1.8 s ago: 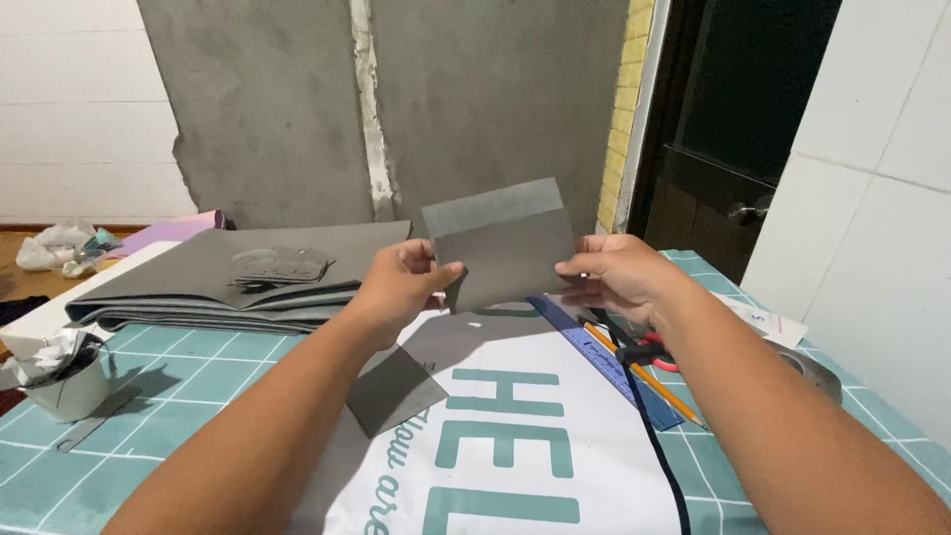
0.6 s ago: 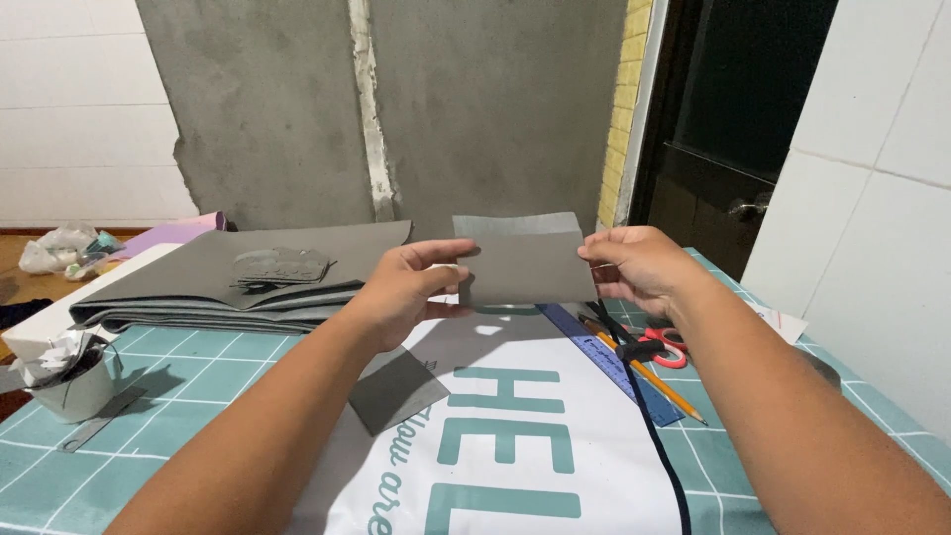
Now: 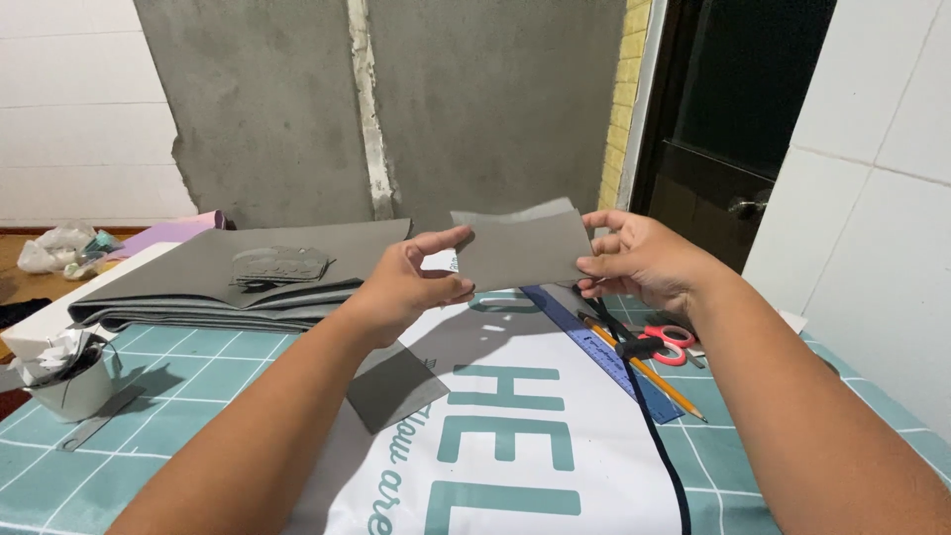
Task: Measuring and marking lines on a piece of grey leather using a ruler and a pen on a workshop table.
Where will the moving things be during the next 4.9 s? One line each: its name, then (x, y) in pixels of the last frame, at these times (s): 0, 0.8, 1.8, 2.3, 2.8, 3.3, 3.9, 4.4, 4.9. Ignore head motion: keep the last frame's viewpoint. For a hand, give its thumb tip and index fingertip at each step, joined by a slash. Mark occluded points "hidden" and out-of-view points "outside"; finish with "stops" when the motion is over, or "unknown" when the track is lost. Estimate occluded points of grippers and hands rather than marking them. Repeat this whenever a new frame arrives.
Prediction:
large folded grey leather piece: (523, 248) (527, 267) (520, 242) (519, 292) (501, 292) (510, 306) (504, 291) (495, 273) (399, 233)
left hand: (463, 291)/(463, 232) (462, 324)/(483, 300) (460, 238)/(453, 238) (480, 244)/(471, 235) (429, 220)/(445, 255) (447, 223)/(461, 253) (466, 223)/(486, 259) (438, 223)/(449, 252) (342, 197)/(358, 224)
right hand: (578, 267)/(573, 227) (582, 309)/(549, 264) (546, 279)/(541, 251) (524, 283)/(529, 271) (507, 283)/(511, 273) (529, 239)/(531, 238) (538, 226)/(538, 229) (526, 249)/(530, 217) (425, 394)/(411, 380)

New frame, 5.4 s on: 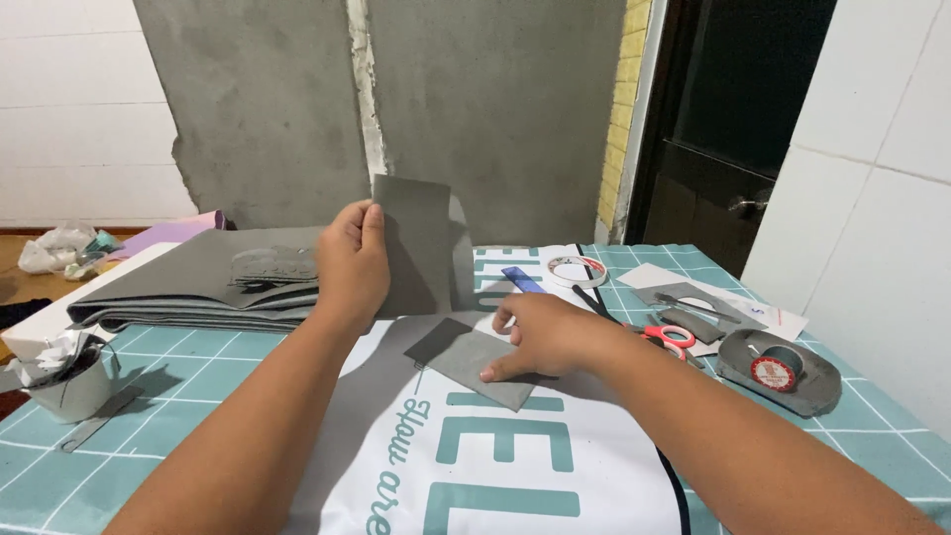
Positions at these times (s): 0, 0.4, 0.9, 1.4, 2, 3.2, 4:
large folded grey leather piece: (419, 247) (413, 239) (427, 271) (470, 282) (483, 288) (459, 280) (456, 282)
small grey leather piece: (475, 363) (527, 324) (490, 264) (474, 285) hidden (453, 276) (457, 273)
left hand: (368, 211)/(389, 220) (354, 222)/(377, 221) (402, 222)/(439, 235) (398, 218)/(462, 246) (451, 238)/(475, 230) (411, 237)/(441, 242) (372, 269)/(395, 267)
right hand: (486, 379)/(503, 333) (523, 337)/(522, 320) (495, 279)/(502, 256) (474, 304)/(479, 267) (476, 310)/(483, 286) (479, 292)/(469, 252) (481, 293)/(473, 249)

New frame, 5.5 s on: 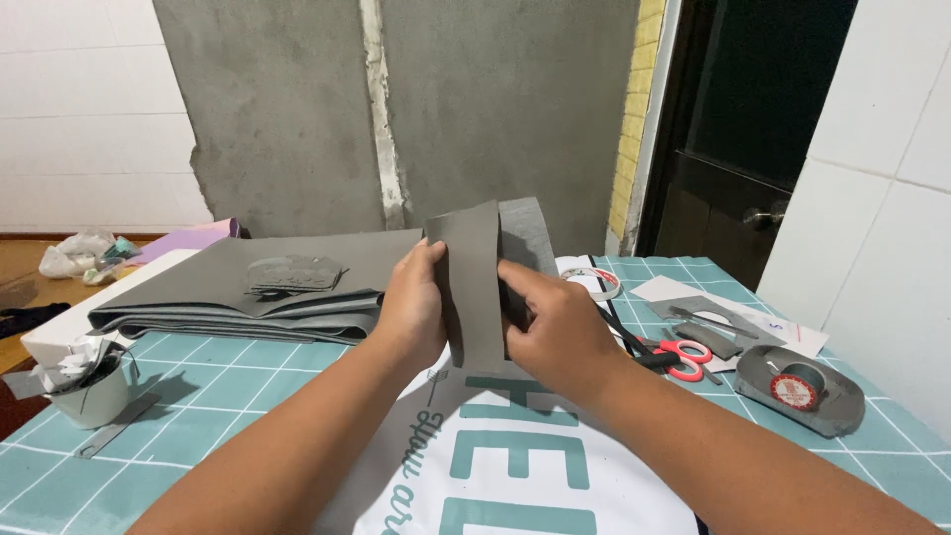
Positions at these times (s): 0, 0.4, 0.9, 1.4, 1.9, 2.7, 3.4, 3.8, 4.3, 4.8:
large folded grey leather piece: (487, 282) (479, 281) (514, 300) (521, 316) (541, 299) (522, 328) (528, 383) (533, 384) (527, 394) (533, 397)
left hand: (442, 249)/(455, 238) (439, 239)/(447, 226) (463, 238)/(490, 258) (476, 239)/(493, 250) (506, 279)/(508, 290) (492, 284)/(486, 306) (496, 323)/(484, 346) (500, 327)/(492, 351) (504, 339)/(490, 346) (508, 347)/(484, 328)
right hand: (492, 315)/(484, 268) (498, 276)/(559, 210) (521, 284)/(533, 277) (533, 248)/(540, 248) (560, 226)/(564, 233) (556, 271)/(556, 264) (554, 315)/(549, 318) (556, 320)/(553, 323) (556, 332)/(556, 325) (560, 352)/(561, 353)

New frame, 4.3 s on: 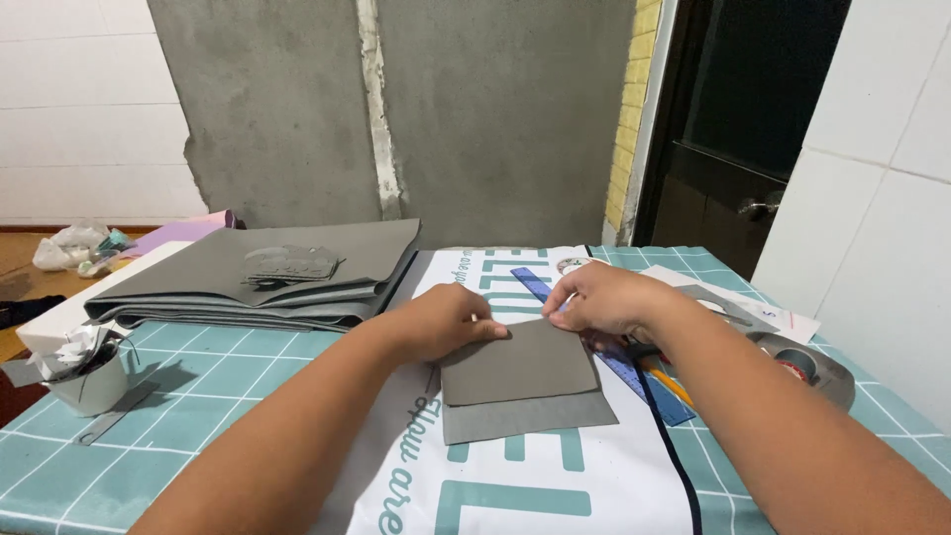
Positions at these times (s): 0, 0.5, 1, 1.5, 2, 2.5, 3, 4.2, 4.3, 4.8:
left hand: (502, 326)/(488, 333) (506, 335)/(482, 316) (506, 341)/(497, 346) (511, 359)/(521, 340) (523, 362)/(536, 345) (524, 373)/(536, 343) (524, 388)/(529, 335) (519, 389)/(508, 322) (516, 389)/(510, 323) (510, 389)/(510, 327)
right hand: (554, 319)/(554, 313) (558, 339)/(559, 341) (558, 339)/(533, 339) (556, 341)/(540, 338) (562, 346)/(555, 347) (570, 380)/(560, 376) (569, 384)/(547, 360) (521, 331)/(512, 317) (522, 339)/(513, 319) (568, 388)/(535, 328)

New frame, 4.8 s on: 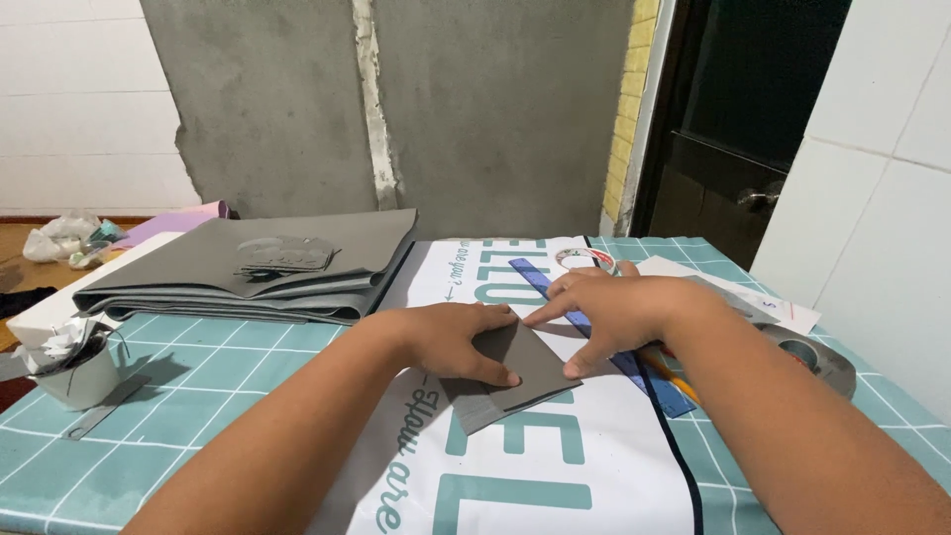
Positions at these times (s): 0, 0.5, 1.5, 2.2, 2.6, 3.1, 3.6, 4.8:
metal pronged stitching chisel: hidden hidden hidden (692, 297) (690, 281) (579, 332) (559, 334) (580, 329)
left hand: (508, 383)/(507, 320) (508, 398)/(505, 320) (523, 381)/(534, 332) (523, 382)/(541, 338) (525, 382)/(542, 341) (524, 384)/(535, 336) (537, 384)/(540, 343) (546, 394)/(555, 368)
right hand: (567, 381)/(533, 321) (571, 389)/(533, 320) (644, 284)/(656, 289) (712, 304)/(716, 300) (695, 287)/(709, 291) (567, 305)/(569, 299) (544, 339)/(545, 340) (560, 361)/(551, 352)

